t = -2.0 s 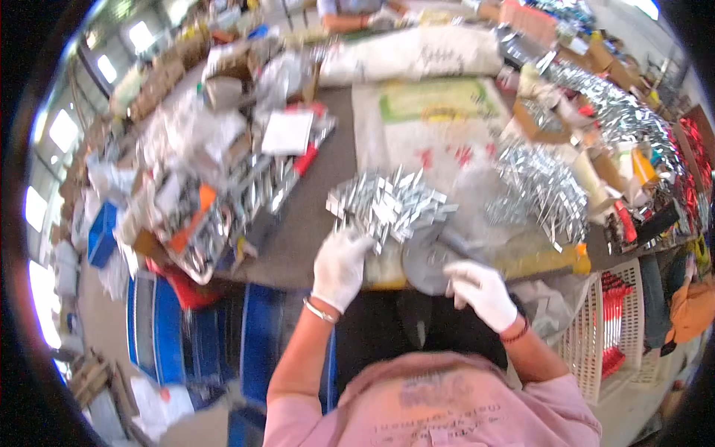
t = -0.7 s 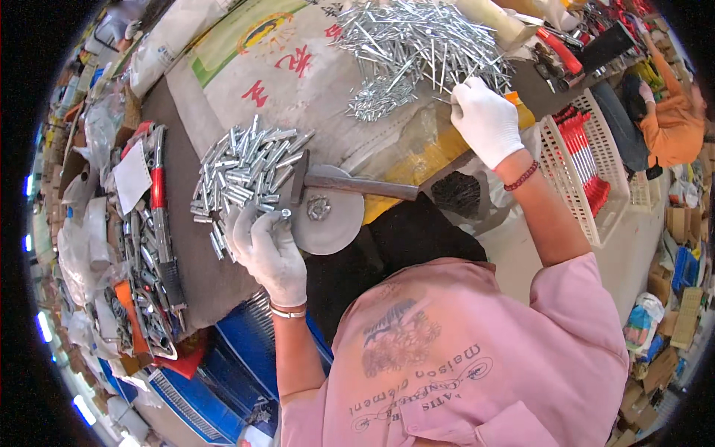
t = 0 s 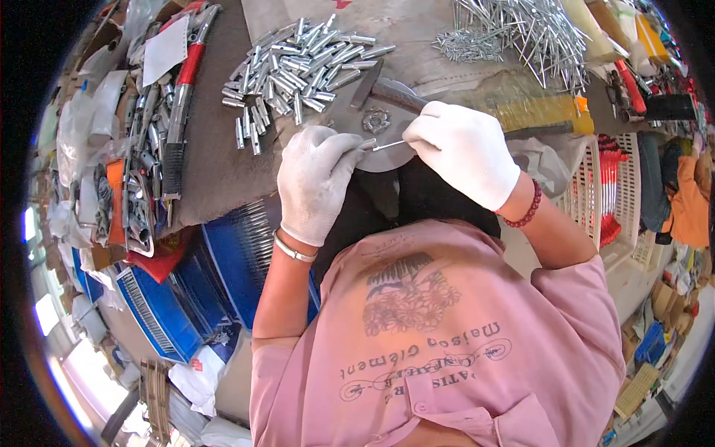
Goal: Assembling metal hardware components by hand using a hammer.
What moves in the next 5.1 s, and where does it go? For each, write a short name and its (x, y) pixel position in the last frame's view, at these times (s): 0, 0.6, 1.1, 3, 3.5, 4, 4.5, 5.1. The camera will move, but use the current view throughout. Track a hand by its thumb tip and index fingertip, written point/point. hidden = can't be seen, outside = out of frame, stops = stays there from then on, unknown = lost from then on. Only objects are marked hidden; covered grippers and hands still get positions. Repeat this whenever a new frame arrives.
small hammer: (397, 97) (397, 97) (397, 97) (397, 97) (397, 97) (411, 124) (401, 113) (402, 97)
thin metal rod: (391, 144) (392, 142) (402, 141) hidden hidden (405, 141) (405, 145) (390, 186)
left hand: (358, 152)/(355, 145) (362, 154)/(358, 145) (362, 162)/(359, 153) (365, 155)/(365, 142) (360, 155)/(363, 142) (361, 157)/(363, 145) (362, 161)/(361, 152) (360, 179)/(339, 145)
right hand: (420, 141)/(419, 138) (420, 139)/(419, 140) (452, 97)/(451, 92) (369, 152)/(339, 132) (366, 150)/(339, 124) (456, 147)/(431, 113) (441, 134)/(419, 106) (399, 210)/(397, 200)

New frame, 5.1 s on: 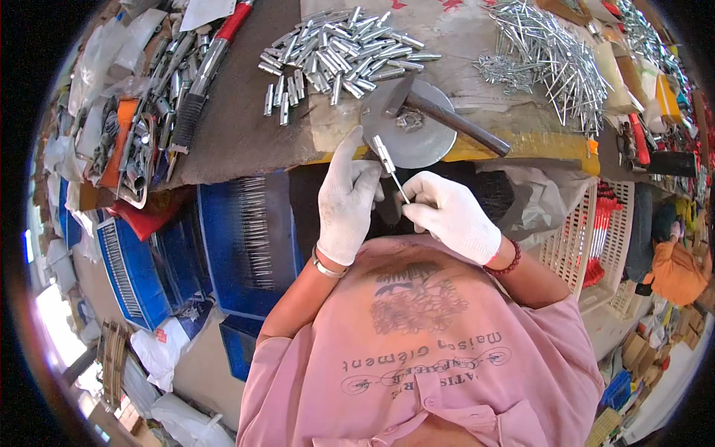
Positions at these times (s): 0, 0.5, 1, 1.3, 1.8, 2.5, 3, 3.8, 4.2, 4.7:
silver metal socket sleeve: (383, 154) (257, 194) hidden hidden hidden hidden hidden hidden hidden hidden
thin metal rod: (400, 188) (290, 216) hidden hidden hidden hidden hidden hidden hidden hidden
silver metal socket sleeve: hidden hidden hidden hidden hidden (322, 132) (391, 137) (390, 142) stops
left hand: (372, 175)/(357, 138) (269, 210)/(255, 195) (265, 259)/(256, 259) (260, 252)/(250, 251) (245, 130)/(247, 114) (316, 141)/(315, 130) (387, 147)/(383, 141) (380, 141)/(381, 135) (385, 149)/(383, 141) (382, 153)/(383, 144)
right hand: (406, 212)/(404, 202) (445, 145)/(429, 119) (454, 134)/(437, 116) (451, 138)/(437, 123) (435, 151)/(418, 136) (531, 79)/(527, 77) (524, 102)/(521, 99) (437, 137)/(441, 143) (432, 146)/(430, 147) (420, 146)/(417, 144)

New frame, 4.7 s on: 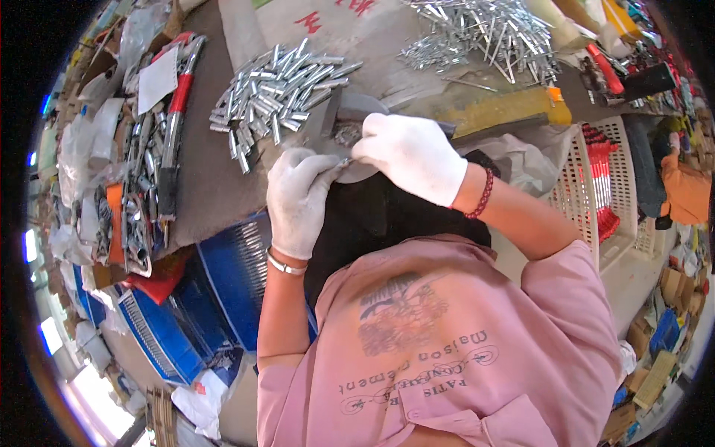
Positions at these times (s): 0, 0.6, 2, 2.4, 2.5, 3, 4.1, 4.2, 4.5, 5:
silver metal socket sleeve: (341, 163) (343, 168) hidden (347, 160) (347, 164) (348, 161) (341, 168) (345, 168) (341, 169) (275, 202)
thin metal rod: (351, 160) (376, 154) hidden hidden hidden hidden (373, 159) (374, 168) (366, 197) (312, 231)
left hand: (336, 171)/(334, 163) (343, 176)/(337, 169) (329, 175)/(336, 170) (343, 170)/(339, 166) (345, 174)/(339, 170) (345, 171)/(339, 165) (338, 177)/(333, 168) (338, 177)/(333, 166) (334, 193)/(319, 163) (288, 219)/(267, 201)
right hand: (367, 154)/(364, 153) (447, 75)/(440, 73) (344, 148)/(322, 129) (364, 149)/(343, 122) (364, 152)/(341, 125) (363, 157)/(333, 128) (403, 150)/(389, 131) (397, 174)/(401, 167) (382, 216)/(377, 209) (376, 189)/(359, 167)

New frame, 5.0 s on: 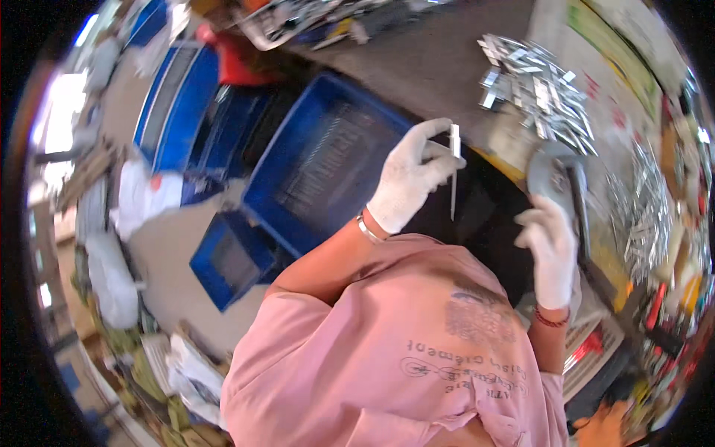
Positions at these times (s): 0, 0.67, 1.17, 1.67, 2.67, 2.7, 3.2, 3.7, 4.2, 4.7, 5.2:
silver metal socket sleeve: (483, 93) (483, 93) (483, 93) (476, 75) (534, 181) (534, 181) (531, 187) (528, 186) stops
thin metal rod: (615, 231) (615, 231) (615, 231) (614, 223) (540, 192) (540, 192) (536, 193) (546, 205) (548, 204) hidden hidden
left hand: (453, 165)/(443, 130) (304, 178)/(296, 173) (324, 106)/(321, 101) (465, 87)/(461, 61) (522, 179)/(528, 172) (521, 179)/(528, 172) (517, 184)/(524, 179) (513, 183)/(518, 178) (515, 183)/(521, 179) (512, 186)/(518, 182) (509, 170)/(517, 174)
right hand: (531, 225)/(532, 198) (559, 206)/(550, 192) (541, 211)/(530, 197) (604, 237)/(606, 234) (546, 202)/(544, 202) (546, 202)/(544, 202) (542, 203)/(539, 200) (609, 214)/(610, 213) (595, 210)/(597, 207) (540, 199)/(541, 200) (541, 195)/(544, 199)

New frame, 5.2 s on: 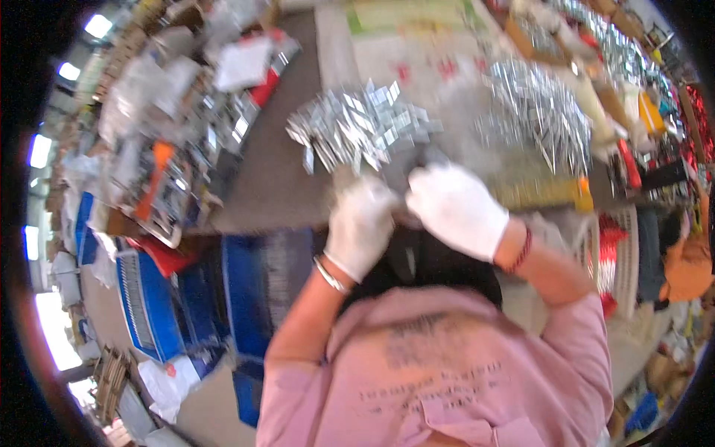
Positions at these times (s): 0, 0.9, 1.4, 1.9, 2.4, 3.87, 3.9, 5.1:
small hammer: (430, 158) (439, 193) (439, 203) (441, 184) stops
silver metal socket sleeve: (403, 212) (399, 207) (405, 216) (404, 216) (371, 221) hidden hidden hidden
thin metal rod: hidden hidden (431, 216) (421, 238) (396, 257) hidden hidden hidden
silver metal socket sleeve: hidden hidden hidden hidden hidden (316, 155) (319, 152) (389, 211)
left hand: (385, 212)/(393, 210) (397, 213)/(396, 208) (400, 221)/(399, 215) (390, 220)/(392, 206) (374, 238)/(357, 212) (317, 190)/(303, 175) (336, 181)/(322, 162) (390, 215)/(391, 207)
right hand: (419, 211)/(426, 211) (464, 221)/(450, 191) (459, 225)/(443, 201) (432, 254)/(430, 245) (412, 265)/(402, 241) (447, 215)/(433, 203) (447, 219)/(432, 207) (543, 156)/(540, 153)

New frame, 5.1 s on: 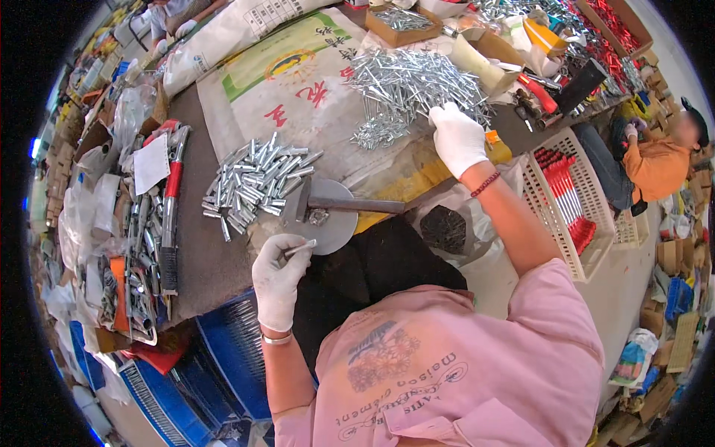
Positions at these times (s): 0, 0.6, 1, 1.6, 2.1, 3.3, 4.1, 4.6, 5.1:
small hammer: (341, 203) (341, 203) (341, 203) (341, 203) (341, 203) (341, 203) (334, 235) (337, 234) (335, 225)
silver metal socket sleeve: (302, 247) (314, 238) (316, 239) (314, 242) (318, 239) hidden (313, 241) (311, 243) (311, 236)
thin metal rod: hidden (337, 228) (334, 232) (340, 227) (344, 223) hidden (351, 223) (352, 224) hidden
left hand: (305, 250)/(302, 243) (315, 244)/(311, 236) (313, 246)/(309, 240) (314, 247)/(310, 243) (314, 246)/(310, 241) stops
right hand: (439, 125)/(434, 123) (356, 222)/(355, 223) (352, 225)/(350, 225) (380, 173)/(377, 170) (392, 137)/(393, 138) (327, 231)/(324, 229) (380, 236)/(348, 229) (387, 238)/(353, 229) (380, 228)/(350, 213)

